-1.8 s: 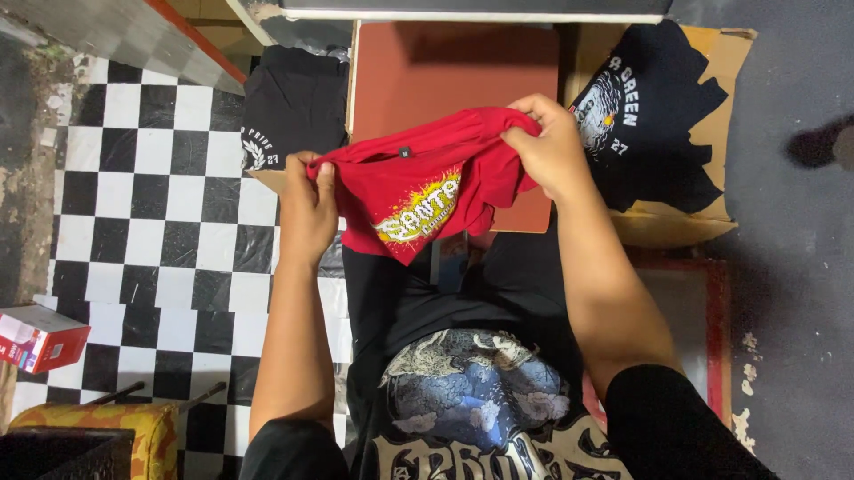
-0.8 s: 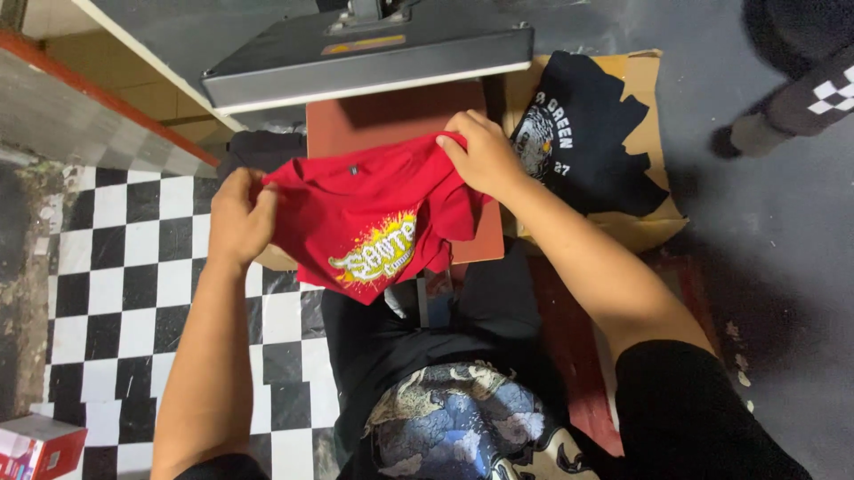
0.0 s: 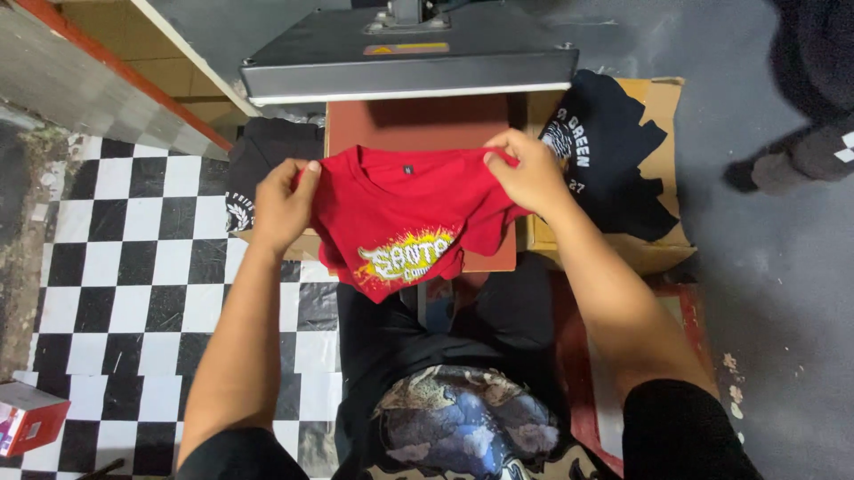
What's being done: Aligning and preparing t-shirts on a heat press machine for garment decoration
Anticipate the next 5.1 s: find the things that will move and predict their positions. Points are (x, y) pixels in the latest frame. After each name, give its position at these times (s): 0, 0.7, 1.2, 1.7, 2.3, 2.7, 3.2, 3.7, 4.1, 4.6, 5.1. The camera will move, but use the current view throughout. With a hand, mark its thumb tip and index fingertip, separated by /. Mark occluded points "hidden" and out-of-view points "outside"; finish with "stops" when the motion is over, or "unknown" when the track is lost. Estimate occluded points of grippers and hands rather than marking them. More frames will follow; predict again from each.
red Santana Community t-shirt: (411, 220) (410, 216) (407, 225) (419, 209) (414, 205) (408, 197) (408, 207) (410, 213) (426, 159) (430, 171) (428, 184)
left hand: (317, 171)/(318, 177) (317, 178)/(307, 178) (329, 200)/(327, 204) (369, 201)/(357, 196) (342, 250)/(335, 273) (288, 218)/(294, 220) (370, 221)/(339, 225) (327, 197)/(312, 176) (350, 134)/(306, 137) (386, 205)/(376, 216) (354, 217)/(342, 223)
right hand: (491, 161)/(488, 151) (491, 160)/(497, 157) (481, 189)/(479, 184) (462, 206)/(460, 204) (423, 246)/(449, 242) (444, 221)/(453, 204) (445, 231)/(447, 226) (455, 206)/(457, 166) (469, 149)/(504, 127) (466, 211)/(480, 215) (526, 197)/(527, 198)

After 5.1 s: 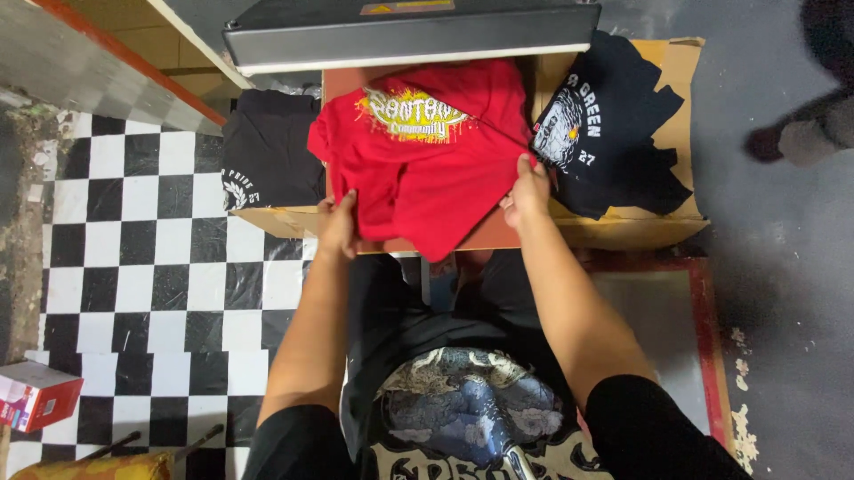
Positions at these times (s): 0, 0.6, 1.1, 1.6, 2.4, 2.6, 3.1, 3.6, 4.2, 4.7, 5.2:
red Santana Community t-shirt: (424, 149) (413, 156) (414, 167) (416, 173) (425, 176) (426, 176) (426, 199) (414, 150) (419, 154) (417, 154) (412, 152)
left hand: (350, 188)/(338, 195) (340, 202)/(334, 201) (318, 205)/(321, 217) (338, 210)/(317, 216) (362, 186)/(346, 168) (357, 183)/(348, 182) (326, 200)/(329, 202) (347, 131)/(276, 90) (350, 192)/(348, 196) (329, 211)/(323, 220) (305, 201)/(306, 215)
right hand: (528, 158)/(529, 160) (457, 181)/(466, 171) (477, 185)/(493, 179) (476, 189)/(516, 162) (483, 175)/(490, 154) (486, 171)/(492, 154) (498, 169)/(501, 158) (481, 129)/(540, 65) (493, 171)/(502, 171) (494, 177)/(512, 177) (505, 177)/(514, 185)

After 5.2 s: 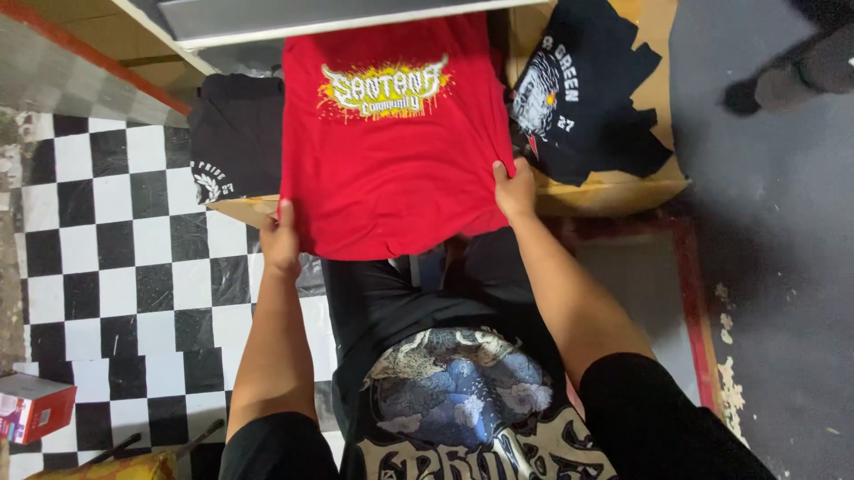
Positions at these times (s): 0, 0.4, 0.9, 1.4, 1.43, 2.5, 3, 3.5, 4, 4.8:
left hand: (287, 198)/(290, 212) (287, 212)/(282, 220) (294, 232)/(285, 238) (303, 219)/(288, 225) (305, 216)/(285, 219) (364, 245)/(357, 238) (321, 220)/(307, 211) (314, 220)/(302, 209) (315, 226)/(305, 215) (396, 236)/(396, 228)
right hand: (496, 161)/(506, 169) (500, 159)/(503, 171) (517, 186)/(519, 194) (500, 186)/(512, 162) (490, 186)/(499, 165) (467, 230)/(472, 228) (487, 188)/(494, 173) (500, 196)/(498, 163) (513, 198)/(505, 166) (450, 219)/(454, 219)

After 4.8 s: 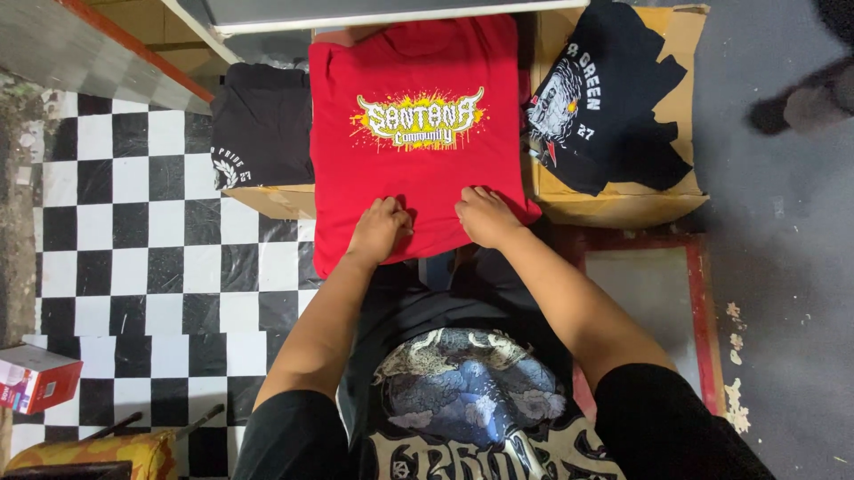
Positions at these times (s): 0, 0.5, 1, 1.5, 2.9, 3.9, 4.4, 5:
red Santana Community t-shirt: (418, 144) (415, 143) (410, 134) (413, 113) (410, 126) (413, 122) (441, 244) (441, 244)
left hand: (406, 233)/(407, 225) (373, 213)/(349, 185) (366, 239)/(349, 191) (366, 204)/(350, 169) (328, 214)/(309, 229) (379, 210)/(374, 172) (391, 206)/(386, 184) (421, 207)/(419, 180)
right hand: (461, 218)/(465, 218) (476, 202)/(484, 170) (481, 227)/(473, 176) (482, 196)/(482, 160) (482, 191)/(487, 157) (470, 197)/(460, 169) (464, 185)/(466, 162) (451, 192)/(446, 158)

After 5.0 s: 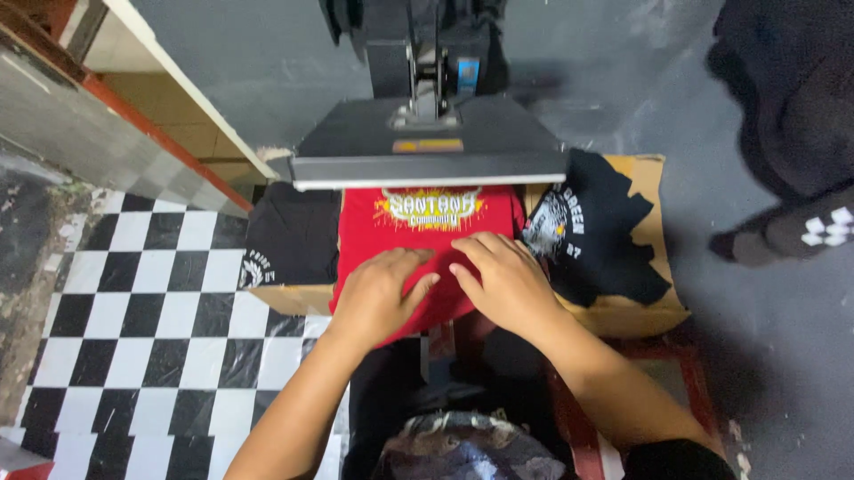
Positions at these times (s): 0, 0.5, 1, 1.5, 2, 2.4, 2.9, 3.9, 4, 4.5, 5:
black heat press lid with lever handle: (427, 139) (427, 139) (427, 139) (458, 212) (462, 204) (457, 215) (454, 222) (441, 233) stops
left hand: (432, 280)/(431, 259) (443, 261)/(437, 238) (455, 131)/(466, 59) (458, 99)/(461, 91) (462, 95)/(463, 87) (458, 99)/(459, 90) (452, 183)/(459, 148) (426, 302)/(426, 304) (423, 298)/(423, 301) (423, 299)/(430, 297) (429, 307)/(430, 298)
right hand: (456, 270)/(454, 244) (460, 254)/(460, 230) (472, 130)/(475, 76) (478, 125)/(471, 89) (482, 115)/(472, 87) (476, 120)/(470, 89) (467, 186)/(464, 148) (446, 312)/(450, 308) (445, 307)/(448, 305) stops

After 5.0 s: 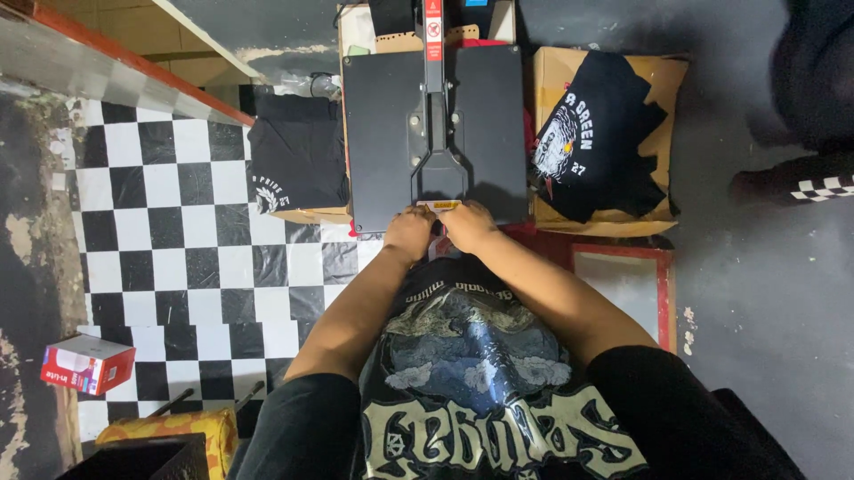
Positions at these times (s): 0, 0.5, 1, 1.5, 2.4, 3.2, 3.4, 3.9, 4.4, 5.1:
left hand: (429, 230)/(430, 219) (434, 239)/(429, 227) (433, 240)/(430, 228) (430, 236)/(426, 232) (434, 240)/(430, 225) (434, 240)/(431, 226) (431, 236)/(431, 224) (427, 242)/(426, 222) (426, 240)/(418, 225) (416, 256)/(419, 231)
right hand: (450, 233)/(447, 223) (448, 237)/(446, 230) (449, 240)/(449, 231) (448, 241)/(448, 231) (449, 239)/(447, 229) (449, 238)/(448, 228) (450, 235)/(449, 226) (450, 243)/(445, 227) (447, 242)/(444, 229) (456, 258)/(447, 227)

